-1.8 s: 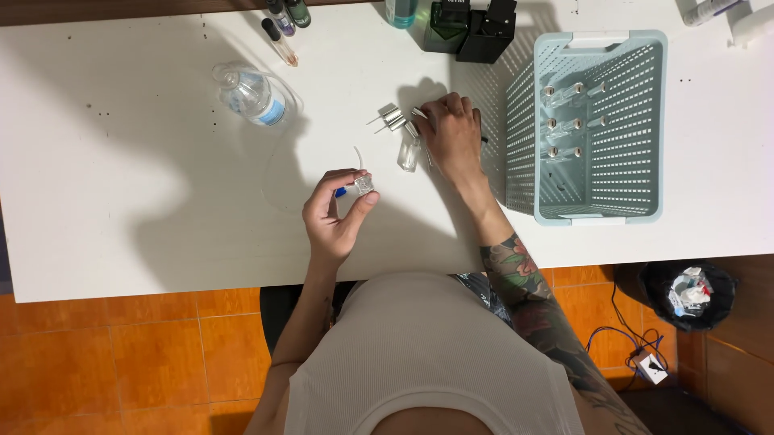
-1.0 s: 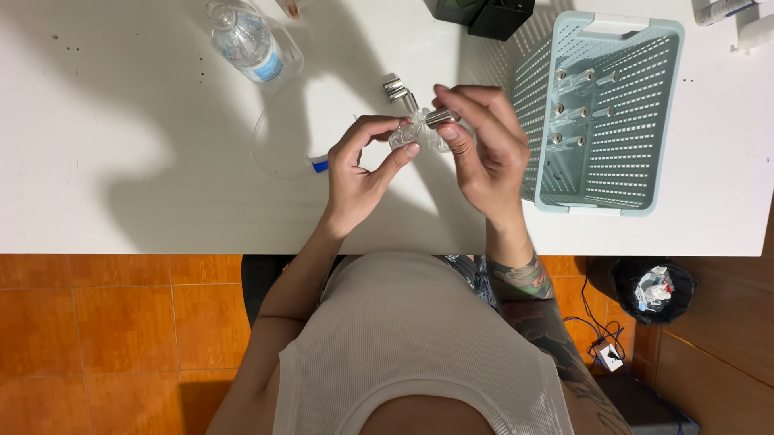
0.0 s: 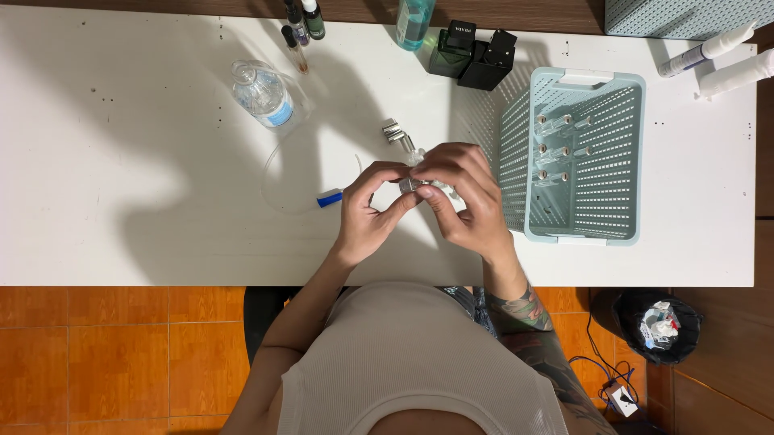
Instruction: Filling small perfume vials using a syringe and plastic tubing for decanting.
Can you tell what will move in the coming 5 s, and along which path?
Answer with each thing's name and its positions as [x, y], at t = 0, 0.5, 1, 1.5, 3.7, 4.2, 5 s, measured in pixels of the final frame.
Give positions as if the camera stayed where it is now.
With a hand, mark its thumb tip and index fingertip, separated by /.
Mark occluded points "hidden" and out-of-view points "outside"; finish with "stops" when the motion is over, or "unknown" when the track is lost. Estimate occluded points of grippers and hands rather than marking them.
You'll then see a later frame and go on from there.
small clear glass vial: [408, 185] [413, 190] [413, 194] [419, 195] hidden hidden [575, 177]
silver spray pump cap: [422, 182] [430, 184] [429, 192] [436, 189] hidden hidden [583, 177]
left hand: [419, 193]/[414, 174] [424, 198]/[418, 177] [425, 201]/[417, 184] [430, 202]/[422, 184] outside/[461, 397] [476, 266]/[486, 260] [367, 184]/[350, 175]
right hand: [418, 187]/[414, 169] [422, 195]/[418, 168] [425, 194]/[416, 181] [424, 194]/[426, 181] unknown

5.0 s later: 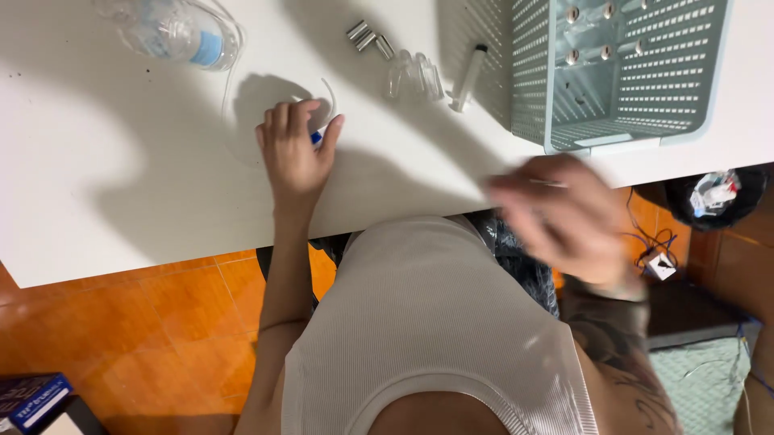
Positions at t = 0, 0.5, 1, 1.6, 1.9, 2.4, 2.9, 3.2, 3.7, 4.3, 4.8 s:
plastic syringe: [469, 77] [469, 77] [473, 93] [432, 110] [423, 121] [411, 121] [404, 118] [401, 117] [409, 119] [408, 122] [399, 127]
clear plastic tubing with blue clamp: [316, 138] [301, 120] [289, 123] [296, 144] [298, 142] [308, 142] [301, 145] [304, 145] [309, 145] [305, 151] [306, 150]
left hand: [339, 116]/[317, 108] [319, 112]/[311, 112] [287, 119]/[294, 103] [311, 118]/[315, 114] [326, 114]/[328, 113] [340, 113]/[341, 110] [333, 115]/[340, 114] [329, 113]/[342, 115] [333, 109]/[349, 117] [332, 107]/[348, 114] [327, 124]/[340, 116]
right hand: [519, 183]/[507, 181] [451, 113]/[460, 97] [471, 107]/[479, 86] [413, 124]/[425, 83] [400, 131]/[399, 102] [393, 127]/[386, 104] [389, 125]/[377, 106] [392, 125]/[381, 111] [395, 127]/[385, 109] [394, 126]/[383, 106] [385, 138]/[374, 116]

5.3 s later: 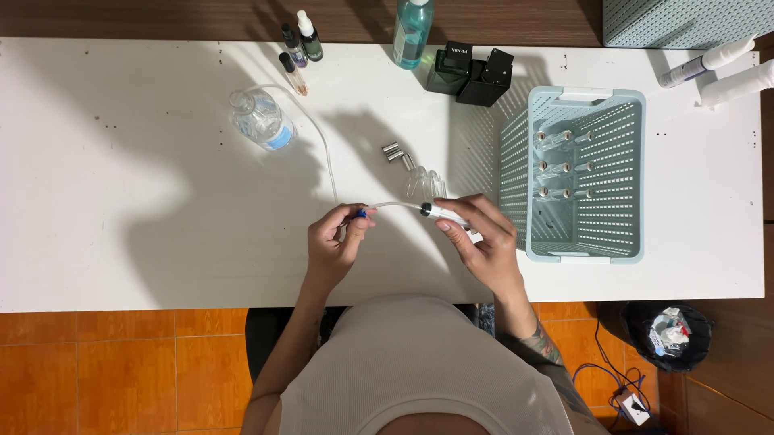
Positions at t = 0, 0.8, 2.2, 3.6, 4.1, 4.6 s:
plastic syringe: [449, 215] [435, 237] [350, 225] [336, 184] [336, 200] [375, 234]
clear plastic tubing with blue clamp: [362, 214] [369, 223] [281, 214] [271, 180] [264, 200] [289, 224]
left hand: [365, 218]/[371, 212] [370, 234]/[373, 203] [355, 234]/[358, 224] [341, 183]/[340, 182] [338, 208]/[336, 196] [379, 246]/[375, 218]
right hand: [438, 219]/[434, 202] [445, 244]/[428, 219] unknown

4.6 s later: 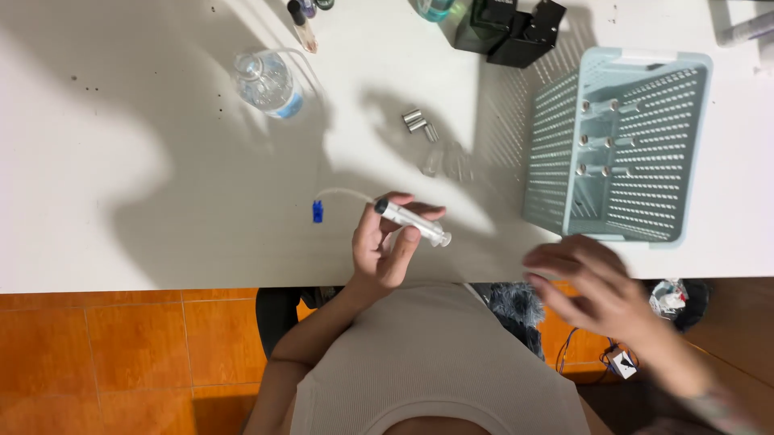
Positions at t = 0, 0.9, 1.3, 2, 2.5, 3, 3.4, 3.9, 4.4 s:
plastic syringe: [411, 222] [418, 216] [411, 222] [413, 226] [415, 227] [415, 230] [418, 233] stops
clear plastic tubing with blue clamp: [318, 211] [336, 210] [333, 211] [342, 205] [343, 203] [351, 202] stops
left hand: [417, 236]/[411, 205] [394, 232]/[428, 198] [391, 235]/[428, 217] [394, 230]/[427, 223] [393, 227]/[426, 223] stops
right hand: [533, 279]/[526, 267] [442, 243]/[454, 237] [433, 253]/[441, 246] [434, 261]/[443, 258] [437, 263]/[446, 262] [440, 268]/[450, 270] [442, 272]/[453, 275] [445, 274]/[455, 277] [447, 278]/[457, 282]

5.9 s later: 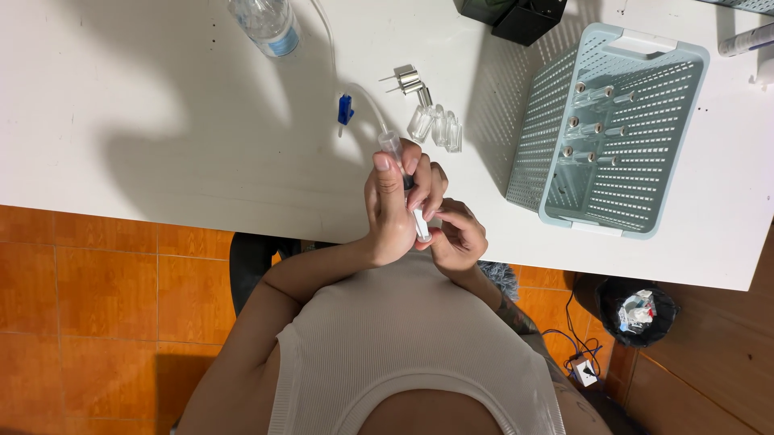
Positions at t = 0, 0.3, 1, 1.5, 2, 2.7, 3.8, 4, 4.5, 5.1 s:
plastic syringe: [406, 187] [408, 188] [402, 187] [403, 183] [404, 181] [396, 178] [391, 184] [390, 184] [388, 187] [489, 166]
clear plastic tubing with blue clamp: [345, 109] [346, 104] [349, 115] [346, 111] [349, 112] [343, 119] [329, 116] [329, 115] [320, 111] [376, 164]
left hand: [374, 161]/[414, 172] [376, 164]/[416, 176] [372, 166]/[411, 181] [373, 162]/[412, 177] [376, 163]/[414, 180] [368, 160]/[406, 174] [353, 153]/[388, 166] [351, 152]/[387, 163] [345, 148]/[383, 158] [431, 157]/[446, 141]
right hand: [427, 235]/[439, 215] [428, 234]/[438, 216] [420, 228]/[424, 227] [416, 222]/[420, 230] [415, 217]/[419, 226] [409, 219]/[418, 224] [410, 243]/[422, 244] [411, 246]/[422, 245] [415, 248]/[424, 248] [460, 187]/[488, 139]

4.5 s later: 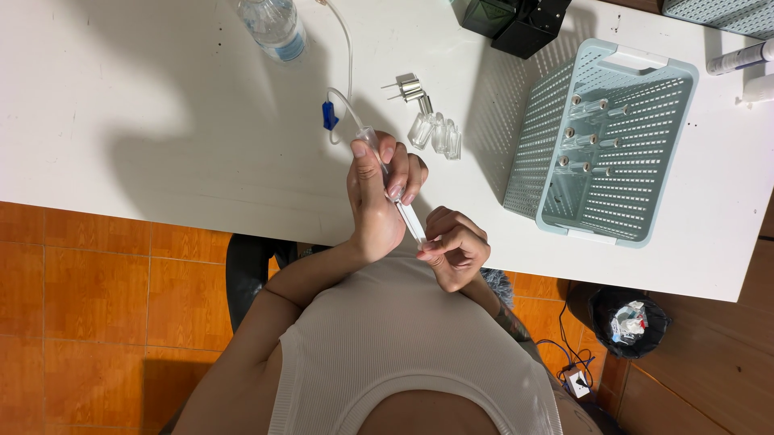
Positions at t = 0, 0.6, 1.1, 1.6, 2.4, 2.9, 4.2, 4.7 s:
plastic syringe: [392, 191] [490, 172] [565, 144] [562, 142] [555, 164] [452, 179] [464, 187] [456, 184]
clear plastic tubing with blue clamp: [329, 115] [381, 168] [415, 159] [421, 173] [407, 167] [424, 181] [424, 194] [417, 204]
left hand: [351, 151]/[388, 162] [434, 162]/[449, 147] [462, 180]/[466, 160] [456, 188]/[463, 200] [417, 172]/[433, 195] [367, 131]/[398, 132] [431, 201]/[426, 190] [432, 212]/[429, 205]
right hand: [416, 251]/[425, 252] [461, 192]/[489, 146] [536, 162]/[527, 120] [535, 168]/[512, 139] [511, 189]/[502, 168] [420, 192]/[415, 178] [421, 198]/[426, 189] [419, 212]/[427, 201]

